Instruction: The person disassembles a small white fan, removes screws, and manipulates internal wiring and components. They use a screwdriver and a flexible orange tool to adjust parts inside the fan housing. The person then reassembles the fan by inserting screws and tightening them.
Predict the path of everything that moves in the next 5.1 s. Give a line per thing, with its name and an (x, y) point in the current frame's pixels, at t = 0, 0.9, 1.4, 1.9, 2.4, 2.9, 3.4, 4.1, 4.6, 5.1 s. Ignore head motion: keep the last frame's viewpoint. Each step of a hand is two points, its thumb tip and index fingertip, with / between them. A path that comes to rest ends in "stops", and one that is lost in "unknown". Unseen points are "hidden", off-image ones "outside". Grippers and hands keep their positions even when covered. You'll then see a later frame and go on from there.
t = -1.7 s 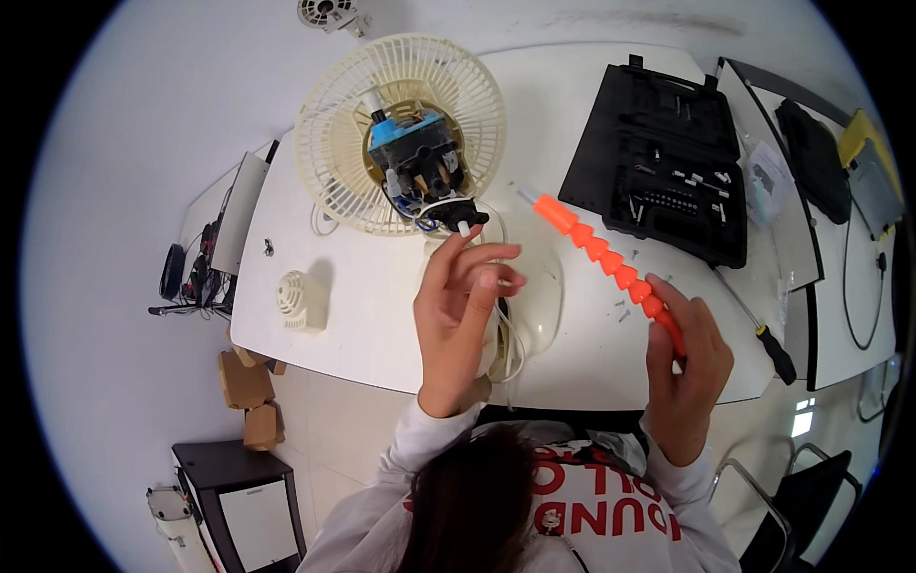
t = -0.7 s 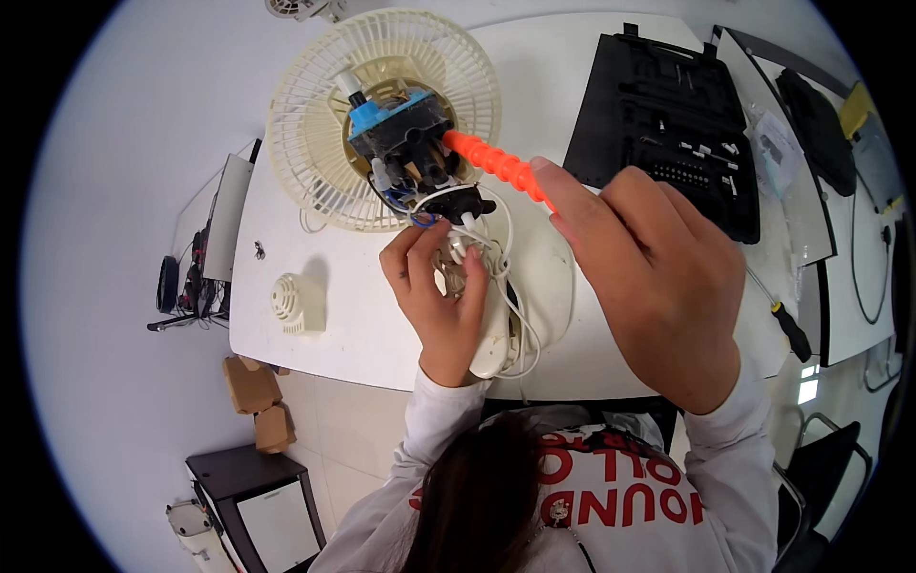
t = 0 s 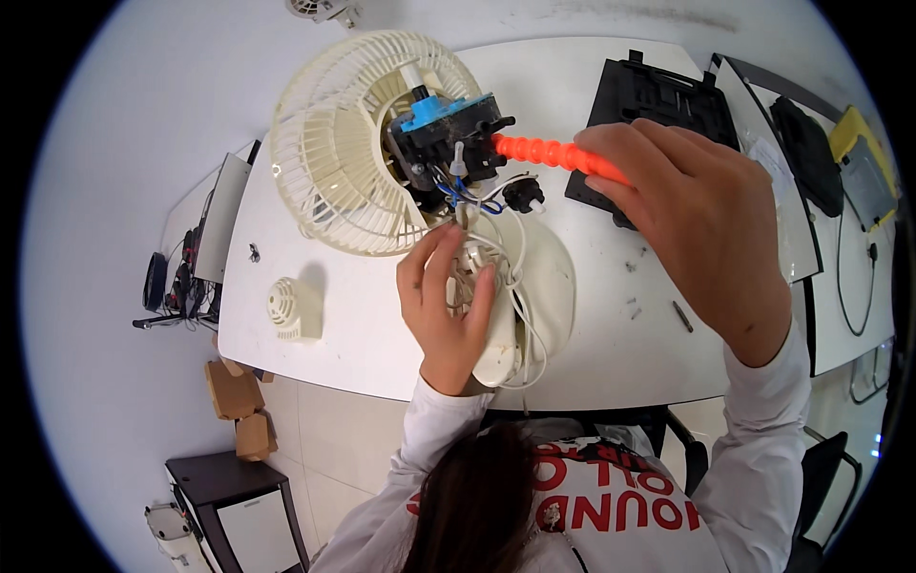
small white desk fan: (429, 193) (429, 191) (428, 193) (428, 193) (432, 195) (406, 210) (401, 209) (438, 196) stops
orange flexible driver shaft: (561, 155) (561, 135) (558, 130) (568, 126) (585, 126) (646, 102) (611, 107) (553, 119) (550, 124) (567, 113)
left hand: (481, 265)/(458, 236) (355, 254)/(369, 211) (354, 256)/(378, 211) (358, 257)/(378, 214) (420, 255)/(401, 219) (466, 258)/(439, 228) (476, 263)/(436, 224) (462, 230)/(436, 199) (455, 234)/(437, 213) (443, 237)/(432, 212)
right hand: (613, 181)/(607, 151) (617, 153)/(607, 127) (606, 146)/(600, 121) (599, 129)/(615, 126) (612, 135)/(606, 109) (642, 111)/(627, 84) (653, 112)/(639, 73) (575, 127)/(557, 103) (572, 133)/(566, 113) (567, 117)/(575, 106)

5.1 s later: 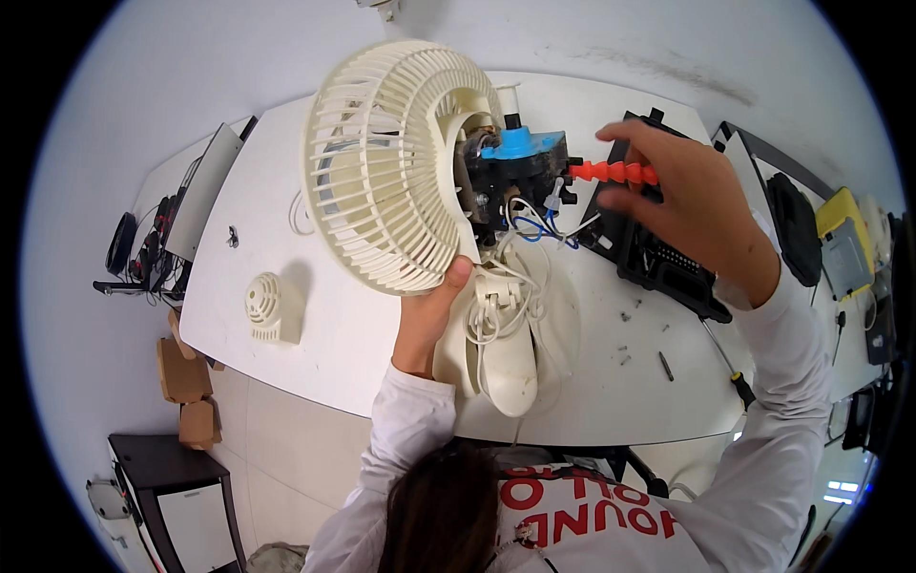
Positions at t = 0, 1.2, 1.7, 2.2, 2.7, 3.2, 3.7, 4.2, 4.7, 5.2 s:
small white desk fan: (458, 219) (452, 218) (431, 226) (418, 229) (432, 225) (463, 218) (464, 221) (464, 219) stops
orange flexible driver shaft: (618, 172) (593, 181) (578, 195) (570, 208) (595, 209) (729, 217) (683, 183) (704, 192) stops
left hand: (461, 264)/(447, 234) (434, 258)/(429, 211) (384, 268)/(413, 232) (358, 280)/(405, 241) (369, 280)/(410, 241) (413, 262)/(437, 237) (418, 280)/(432, 261) (417, 258)/(445, 245) (399, 259)/(433, 248) (396, 258)/(430, 239)
right hand: (618, 176)/(625, 166) (620, 197)/(632, 178) (610, 205)/(609, 217) (603, 221)/(597, 235) (611, 225)/(614, 212) (741, 227)/(742, 219) (697, 192)/(698, 184) (614, 197)/(611, 179) (530, 181)/(534, 166) (515, 189)/(522, 174)

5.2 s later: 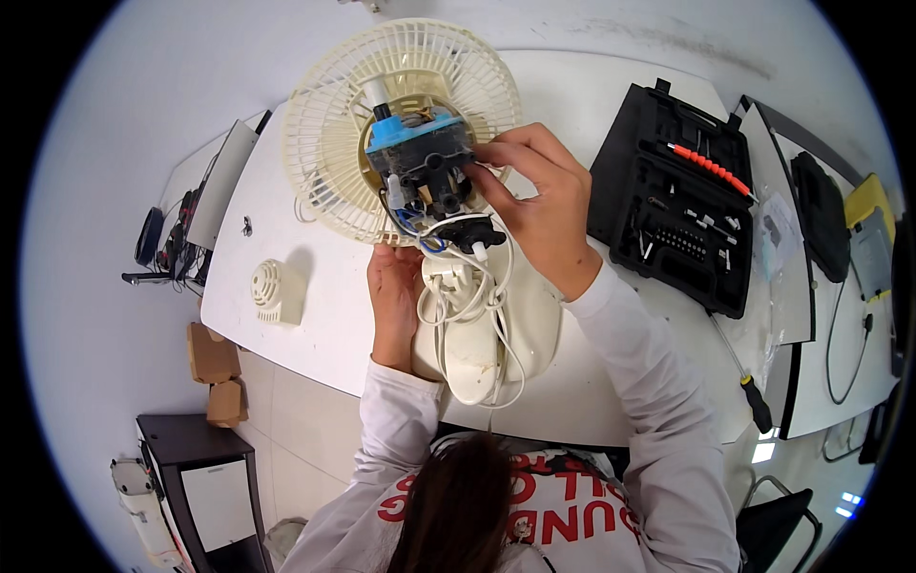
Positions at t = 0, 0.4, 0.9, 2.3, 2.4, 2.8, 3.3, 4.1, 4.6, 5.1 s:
small white desk fan: (429, 198) (429, 198) (421, 193) (422, 198) (422, 198) (422, 196) (414, 200) (419, 180) stops
left hand: (373, 243)/(410, 224) (378, 243)/(408, 226) (370, 235)/(404, 218) (392, 288)/(393, 271) (407, 305)/(407, 286) (482, 318)/(428, 266) (454, 297)/(448, 266) (448, 279)/(444, 247) stops
right hand: (474, 171)/(477, 155) (470, 172)/(476, 160) (519, 196)/(521, 176) (743, 377)/(761, 360) (733, 381)/(749, 365) (713, 369)/(723, 347) (702, 363)/(708, 345) (743, 290)/(747, 267) (721, 269)/(724, 254) (738, 265)/(737, 251)

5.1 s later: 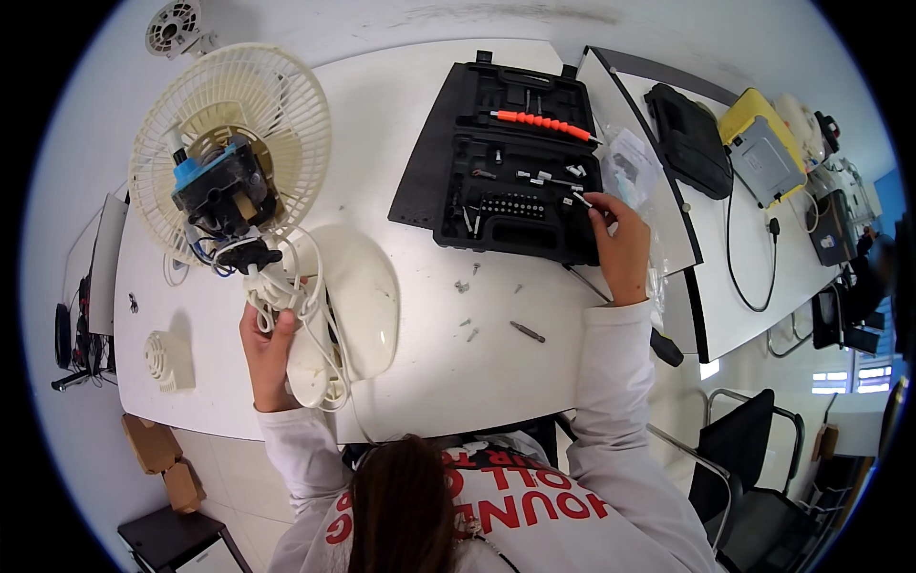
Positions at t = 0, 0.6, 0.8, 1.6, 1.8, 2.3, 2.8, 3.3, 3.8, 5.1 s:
small white desk fan: (248, 225) (247, 224) (249, 224) (261, 217) (261, 218) (262, 218) (268, 218) stops
small silver socket: (544, 176) (544, 176) (544, 176) (545, 175) (543, 173) (521, 165) (488, 153) (490, 154) (492, 154) (286, 172)
left hand: (289, 312)/(282, 279) (288, 311)/(279, 280) (290, 311)/(282, 278) (295, 308)/(279, 271) (295, 308)/(280, 271) (299, 310)/(285, 271) (302, 310)/(289, 274) stops
right hand: (594, 211)/(590, 197) (600, 210)/(599, 192) (594, 209)/(594, 188) (546, 181)/(542, 168) (537, 178)/(538, 170) (523, 174)/(525, 166) (503, 164)/(501, 152) (513, 162)/(507, 153) (500, 155)/(497, 150) (283, 183)/(283, 161)

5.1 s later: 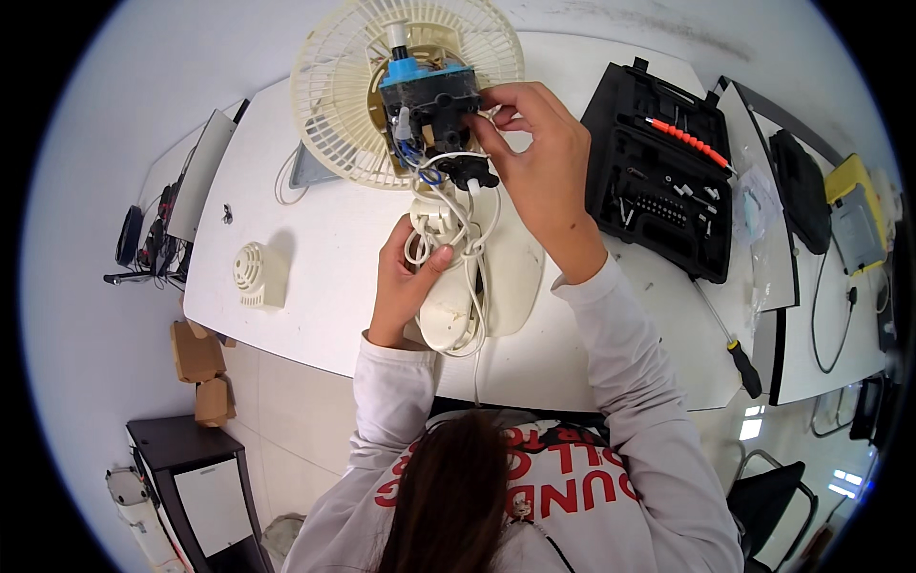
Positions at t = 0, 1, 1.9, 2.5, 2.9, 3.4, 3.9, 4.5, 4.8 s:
small white desk fan: (429, 158) (415, 154) (363, 160) (355, 163) (358, 162) (356, 167) (388, 170) (404, 163) (406, 162)
small silver socket: (479, 113) (480, 117) (457, 109) (455, 109) (454, 109) (452, 109) (657, 149) (680, 172) hidden
left hand: (451, 249)/(440, 211) (446, 251)/(432, 214) (364, 218)/(315, 186) (372, 251)/(314, 196) (379, 254)/(326, 194) (377, 235)/(325, 200) (353, 209)/(362, 186) (346, 207)/(371, 180) (342, 202)/(369, 175)
right hand: (475, 123)/(484, 102) (476, 130)/(485, 109) (460, 126)/(476, 113) (468, 128)/(475, 118) (456, 128)/(471, 109) (460, 133)/(472, 112) (658, 147)/(664, 139) (680, 171)/(682, 165) (666, 189)/(666, 177)

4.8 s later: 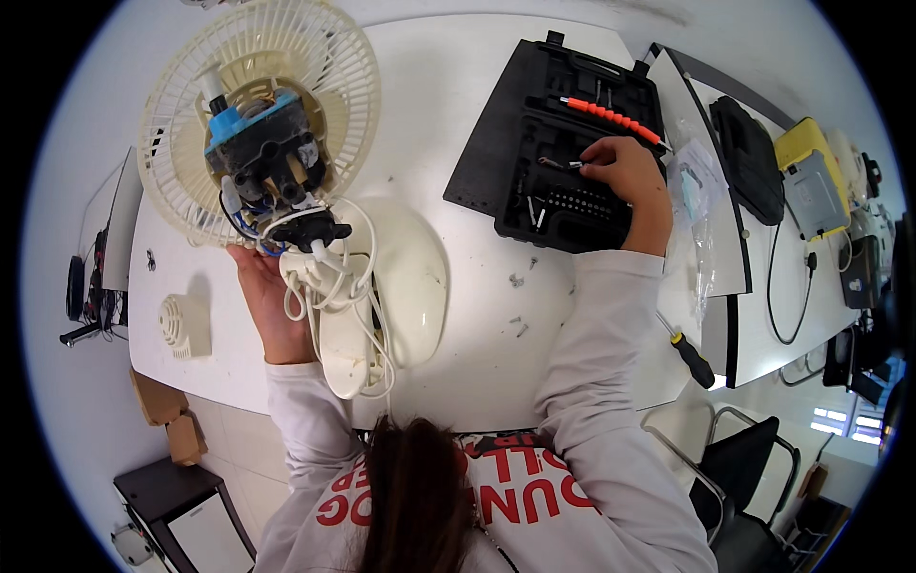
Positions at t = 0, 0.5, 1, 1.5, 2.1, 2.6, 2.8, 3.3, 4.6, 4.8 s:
small white desk fan: (289, 193) (285, 193) (283, 191) (288, 193) (294, 193) (293, 191) (288, 192) (280, 189) (269, 191) (271, 189)
large silver hex socket: hidden (612, 175) (609, 174) (624, 120) (635, 126) (353, 132) (334, 132) (314, 141) stops
right hand: (591, 174)/(591, 159) (629, 169)/(623, 157) (616, 181)/(612, 165) (623, 136)/(619, 111) (625, 147)/(643, 107) (367, 144)/(366, 112) (339, 151)/(345, 118) (328, 156)/(329, 127) (320, 156)/(323, 134) (323, 158)/(327, 137)

